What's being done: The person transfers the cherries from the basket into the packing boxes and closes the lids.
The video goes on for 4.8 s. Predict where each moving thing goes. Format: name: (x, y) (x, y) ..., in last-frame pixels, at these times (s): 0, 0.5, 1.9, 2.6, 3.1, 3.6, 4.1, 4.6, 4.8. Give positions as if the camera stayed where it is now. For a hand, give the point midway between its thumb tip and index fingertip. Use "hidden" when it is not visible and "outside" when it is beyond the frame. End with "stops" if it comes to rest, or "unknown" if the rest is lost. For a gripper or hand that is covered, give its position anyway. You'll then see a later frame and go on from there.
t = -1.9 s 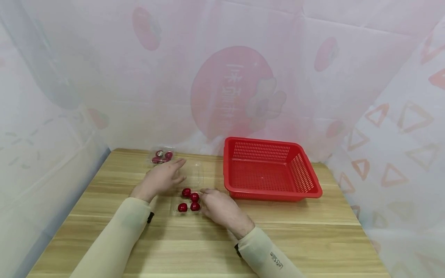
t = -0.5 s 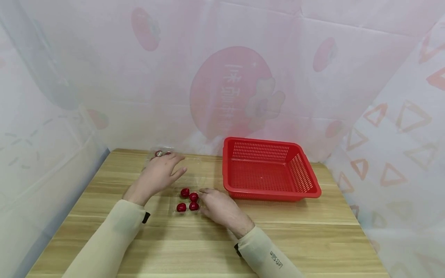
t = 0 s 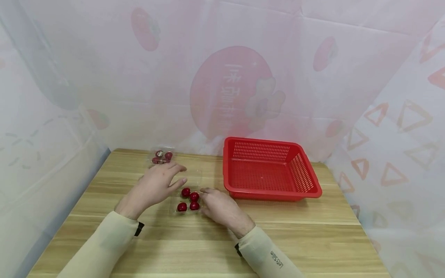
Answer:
left hand: (180, 174) (181, 189) (179, 205) (179, 205) (173, 195) (172, 188) stops
right hand: (194, 203) (196, 203) (195, 195) (195, 195) (198, 192) stops

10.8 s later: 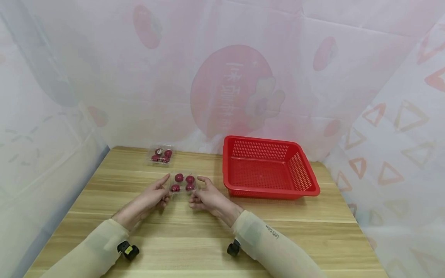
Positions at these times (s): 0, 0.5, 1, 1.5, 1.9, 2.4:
left hand: (163, 183) (165, 183) (165, 184) (165, 185) (174, 186) (178, 192)

